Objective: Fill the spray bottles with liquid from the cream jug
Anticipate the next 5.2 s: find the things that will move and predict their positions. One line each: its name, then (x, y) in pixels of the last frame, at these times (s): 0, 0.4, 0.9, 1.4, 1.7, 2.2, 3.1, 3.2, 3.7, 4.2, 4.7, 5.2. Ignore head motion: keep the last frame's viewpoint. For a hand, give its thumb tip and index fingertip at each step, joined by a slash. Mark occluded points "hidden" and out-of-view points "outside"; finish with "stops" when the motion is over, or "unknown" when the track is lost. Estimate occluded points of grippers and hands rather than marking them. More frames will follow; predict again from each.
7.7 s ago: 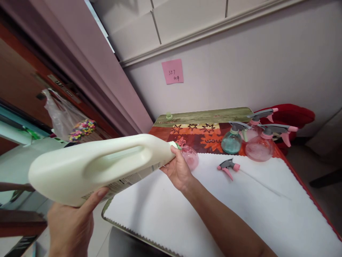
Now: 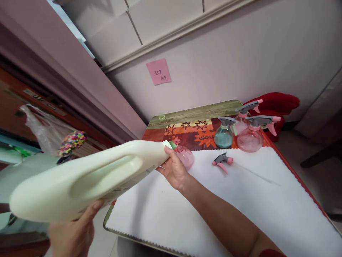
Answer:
cream jug with green spout: (96, 178) (138, 181) (127, 180) (125, 170) (124, 169) (126, 166) stops
clear pink spray bottle: (185, 158) (185, 158) (185, 158) (185, 158) (185, 158) (185, 158) (185, 158) (185, 158) (185, 158) (181, 160) (165, 177) (166, 182)
grey and pink spray head with tube: (222, 160) (222, 160) (222, 160) (222, 160) (224, 161) (225, 163) (182, 124) (183, 129) (183, 144) (184, 138) (159, 132) (164, 131)
left hand: (105, 197)/(88, 188) (127, 207)/(118, 195) (136, 192)/(118, 177) (121, 183)/(124, 182) (120, 179)/(118, 178) (122, 178)/(122, 177) (128, 181)/(121, 178) (122, 186)/(102, 184) (173, 184)/(169, 176) (185, 175)/(175, 155) (136, 174)/(169, 174) (137, 177)/(170, 183)
right hand: (165, 148)/(159, 147) (152, 162)/(158, 152) (115, 169)/(124, 147) (226, 164)/(227, 161) (228, 165)/(230, 161) (228, 163)/(229, 159) (169, 129)/(172, 123) (173, 131)/(174, 127) (177, 148)/(178, 148) (174, 143)/(174, 145) (125, 143)/(137, 150) (136, 145)/(145, 152)

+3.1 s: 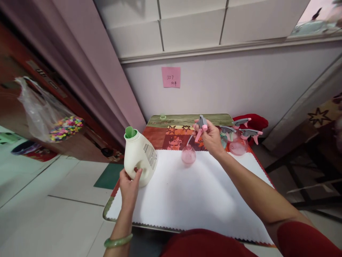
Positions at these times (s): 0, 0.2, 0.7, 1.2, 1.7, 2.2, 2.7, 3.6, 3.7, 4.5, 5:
clear pink spray bottle: (189, 155) (189, 155) (189, 155) (187, 156) (184, 164) (185, 168) (176, 165) (173, 163) (174, 163) (175, 164) (171, 164)
grey and pink spray head with tube: (201, 125) (198, 129) (191, 142) (197, 136) (201, 127) (200, 127) (200, 129) (201, 130) (202, 129) (197, 132) (190, 139)
left hand: (141, 169)/(131, 166) (138, 173)/(117, 169) (182, 175)/(177, 168) (196, 165)/(185, 150) (166, 158)/(193, 160) (170, 160)/(195, 166) (166, 170)/(165, 160) (180, 174)/(161, 159) (186, 176)/(157, 158) (187, 176)/(159, 164) (160, 158)/(176, 159)
right hand: (196, 126)/(195, 123) (195, 129)/(193, 127) (188, 145)/(188, 145) (193, 138)/(189, 141) (190, 130)/(187, 137) (191, 132)/(187, 140) (190, 133)/(185, 141) (189, 133)/(185, 140) (189, 132)/(185, 140) (185, 133)/(183, 142) (178, 141)/(177, 143)

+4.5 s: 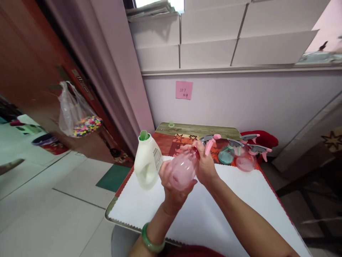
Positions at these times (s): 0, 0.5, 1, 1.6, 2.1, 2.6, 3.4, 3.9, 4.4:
clear pink spray bottle: (183, 169) (181, 169) (182, 166) (234, 164) (235, 168) stops
grey and pink spray head with tube: (208, 140) (203, 145) (197, 142) (245, 148) (243, 152) stops
left hand: (195, 182)/(170, 167) (171, 161)/(184, 164) (176, 169)/(179, 160) (205, 186)/(202, 179) unknown
right hand: (197, 140)/(194, 148) (190, 146)/(188, 149) (179, 169)/(188, 147) (225, 167)/(235, 160) (240, 173)/(254, 170) (235, 176)/(235, 172) (200, 194)/(204, 177) unknown

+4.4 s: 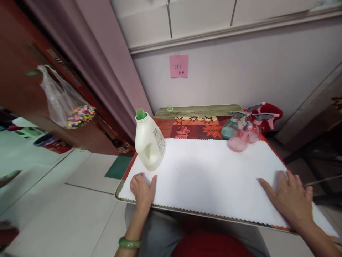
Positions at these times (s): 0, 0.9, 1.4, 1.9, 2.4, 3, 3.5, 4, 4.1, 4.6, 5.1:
cream jug with green spout: (150, 141) (150, 141) (150, 141) (150, 141) (150, 141) (154, 141) (174, 133) (182, 135) (184, 137) stops
clear pink spray bottle: (238, 142) (238, 142) (238, 142) (238, 142) (238, 142) (238, 142) (238, 142) (238, 142) (238, 139) (231, 157) (215, 197)
grey and pink spray head with tube: (250, 123) (250, 123) (250, 123) (250, 123) (250, 123) (250, 123) (250, 123) (250, 123) (248, 120) (234, 129) (195, 153)
left hand: (155, 176)/(145, 173) (187, 166)/(180, 156) (194, 155)/(196, 143) (190, 136)/(188, 110) (196, 138)/(192, 112) (156, 149)/(155, 149) (195, 130)/(192, 129) (210, 137)/(197, 130) (212, 146)/(199, 137) (212, 159)/(210, 153) (202, 157)/(214, 170)

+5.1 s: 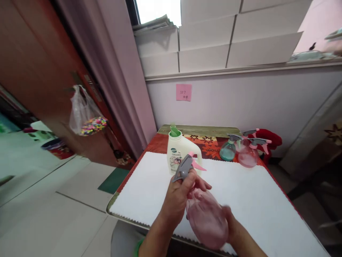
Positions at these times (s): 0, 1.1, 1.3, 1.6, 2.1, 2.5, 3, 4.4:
clear pink spray bottle: (206, 218) (182, 201) (181, 199) (184, 197) (207, 179) (209, 137) (195, 131) (189, 123)
grey and pink spray head with tube: (186, 166) (159, 161) (159, 158) (157, 152) (104, 149) (140, 179) (145, 177) (146, 174)
left hand: (193, 172)/(204, 186) (158, 159)/(168, 171) (160, 157)/(170, 170) (155, 151)/(167, 164) (90, 153)/(113, 153) (139, 177)/(146, 180) (147, 178)/(150, 179) (148, 178)/(150, 176)
right hand: (225, 204)/(190, 201) (201, 186)/(174, 205) (195, 193)/(180, 191) (179, 218)/(198, 184) (211, 189)/(212, 170) (219, 134)/(211, 131) (202, 126)/(200, 125) (188, 119)/(193, 112)

